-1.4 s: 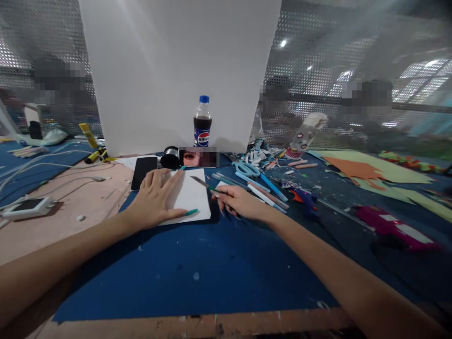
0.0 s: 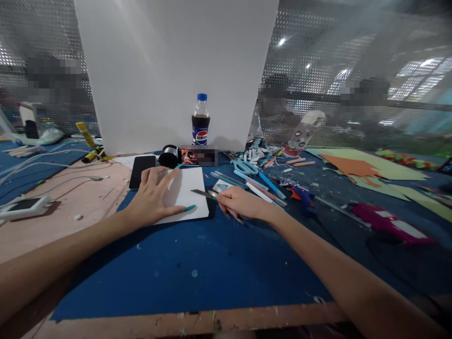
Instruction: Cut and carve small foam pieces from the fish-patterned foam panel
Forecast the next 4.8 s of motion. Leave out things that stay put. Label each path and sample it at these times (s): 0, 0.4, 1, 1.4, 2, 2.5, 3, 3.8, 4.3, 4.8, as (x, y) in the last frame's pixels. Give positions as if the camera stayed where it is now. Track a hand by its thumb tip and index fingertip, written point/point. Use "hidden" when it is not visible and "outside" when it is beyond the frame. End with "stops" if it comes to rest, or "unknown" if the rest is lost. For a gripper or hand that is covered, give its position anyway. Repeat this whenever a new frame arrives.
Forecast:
green utility knife: (219, 201) (219, 201) (218, 201) (219, 200) (218, 200) (217, 204) (218, 199) (219, 203) (220, 199) (221, 184)
left hand: (186, 206)/(178, 168) (185, 206)/(178, 168) (186, 205)/(178, 168) (185, 202)/(176, 167) (185, 203)/(174, 166) (185, 202)/(175, 167) (185, 201)/(174, 169) (185, 200)/(175, 168) (184, 200)/(175, 170) (173, 183)/(167, 163)
right hand: (213, 196)/(227, 213) (213, 197)/(227, 213) (211, 196)/(226, 213) (212, 193)/(226, 210) (211, 193)/(225, 211) (209, 195)/(223, 213) (212, 192)/(225, 210) (212, 194)/(227, 212) (212, 191)/(226, 209) (212, 186)/(211, 195)

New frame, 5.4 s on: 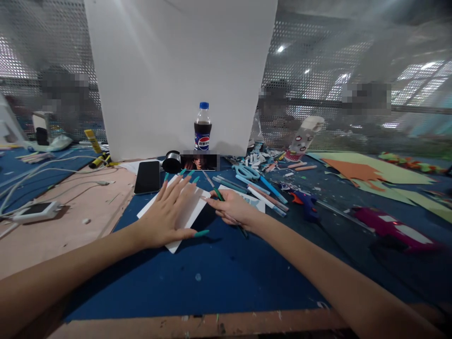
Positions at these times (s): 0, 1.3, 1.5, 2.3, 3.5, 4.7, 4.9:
green utility knife: (225, 203) (227, 206) (223, 212) (218, 218) stops
left hand: (196, 228)/(197, 185) (195, 214)/(196, 184) stops
right hand: (204, 198)/(210, 199) (219, 187)/(220, 205) (215, 192)/(212, 210) (208, 195)/(207, 216) stops

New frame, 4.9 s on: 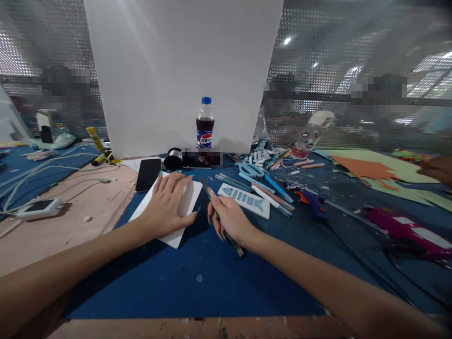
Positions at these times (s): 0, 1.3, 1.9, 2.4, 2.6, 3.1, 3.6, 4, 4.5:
green utility knife: (220, 218) (220, 218) (220, 216) (220, 216) (221, 216) (220, 217) (219, 218) (219, 216) (221, 202)
right hand: (210, 192)/(210, 214) (211, 193)/(211, 213) (210, 193)/(210, 214) (210, 194)/(211, 214) (210, 194)/(211, 213) (209, 195)/(210, 214) (208, 193)/(208, 213) (207, 193)/(209, 213) (212, 192)/(214, 200)

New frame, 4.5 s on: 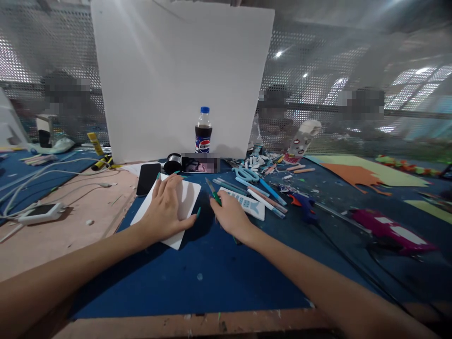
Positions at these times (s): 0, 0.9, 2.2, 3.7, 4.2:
white foam sheet: (170, 210) (177, 201) (208, 219) stops
left hand: (195, 213)/(185, 180) (172, 160)/(168, 162) (179, 198)/(177, 203) stops
right hand: (211, 196)/(212, 203) (189, 212)/(186, 196) (209, 198)/(214, 196) stops

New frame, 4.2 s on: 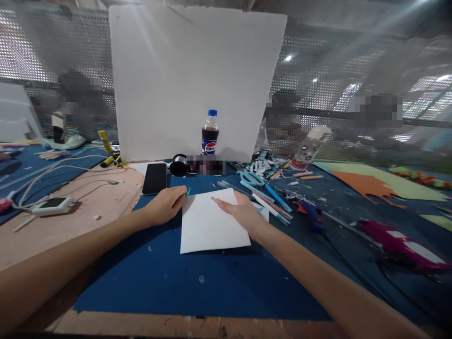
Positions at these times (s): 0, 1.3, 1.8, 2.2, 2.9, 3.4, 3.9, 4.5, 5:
white foam sheet: (213, 221) (210, 223) (206, 223) (205, 221) (207, 224) (206, 221) (200, 219) (205, 219) (206, 209)
thin white foam strip: hidden hidden hidden hidden (214, 193) (213, 185) (200, 205) (241, 172) hidden
left hand: (184, 195)/(180, 202) (194, 211)/(189, 218) (200, 224)/(193, 233) (204, 227)/(195, 235) (209, 241)/(207, 212) (211, 246)/(204, 197) (212, 243)/(202, 201) (208, 245)/(202, 194) (207, 240)/(205, 189)
right hand: (213, 199)/(218, 198) (213, 198)/(216, 198) (219, 192)/(216, 199) (223, 189)/(217, 193) (220, 193)/(218, 196) (224, 191)/(222, 195) (210, 207)/(207, 213) (243, 178)/(243, 185) (242, 184)/(245, 175)

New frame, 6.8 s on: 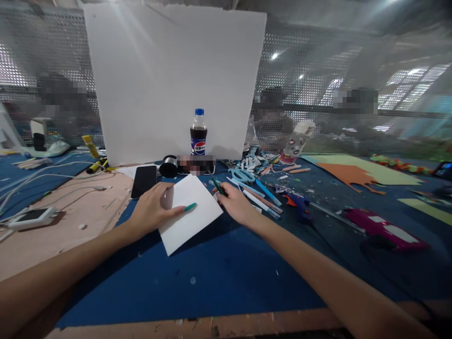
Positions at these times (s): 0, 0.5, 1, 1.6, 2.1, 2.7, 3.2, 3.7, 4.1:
white foam sheet: (188, 211) (199, 201) (198, 196) (204, 206) (201, 204) (196, 211) stops
green utility knife: (222, 191) (222, 183) (223, 186) (223, 189) (217, 189) (197, 211) (196, 212) (198, 215) (199, 215)
left hand: (185, 205)/(177, 187) (170, 182)/(178, 184) (182, 207)/(178, 179) (185, 220)/(189, 190) (184, 217)/(189, 194) (183, 219)/(184, 200) (182, 220)/(183, 200) (182, 221)/(184, 200) (182, 224)/(185, 201)
right hand: (216, 193)/(214, 195) (213, 185)/(213, 189) (216, 184)/(219, 189) (218, 184)/(225, 196) (215, 190)/(209, 184) (206, 215)/(188, 205) (207, 216)/(188, 208) (209, 217)/(189, 214) (209, 219)/(190, 216)

